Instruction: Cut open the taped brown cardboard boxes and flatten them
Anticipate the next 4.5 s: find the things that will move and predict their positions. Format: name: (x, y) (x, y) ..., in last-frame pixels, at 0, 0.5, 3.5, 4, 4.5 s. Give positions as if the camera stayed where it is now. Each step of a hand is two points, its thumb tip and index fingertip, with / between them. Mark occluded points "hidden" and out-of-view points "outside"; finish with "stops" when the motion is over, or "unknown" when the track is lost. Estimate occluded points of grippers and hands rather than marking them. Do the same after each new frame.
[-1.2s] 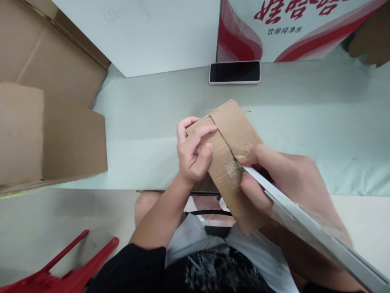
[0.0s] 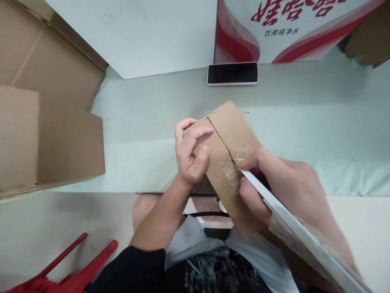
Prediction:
small brown cardboard box: (230, 163) (231, 163) (217, 150) (204, 127) (204, 111)
white utility knife: (296, 228) (290, 228) (267, 122) stops
left hand: (209, 149)/(212, 133) (208, 149)/(214, 132) (178, 126)/(175, 117) unknown
right hand: (250, 184)/(252, 182) (248, 183)/(250, 183) (247, 132)/(256, 127) (229, 171)/(219, 135) (244, 133)/(251, 136)

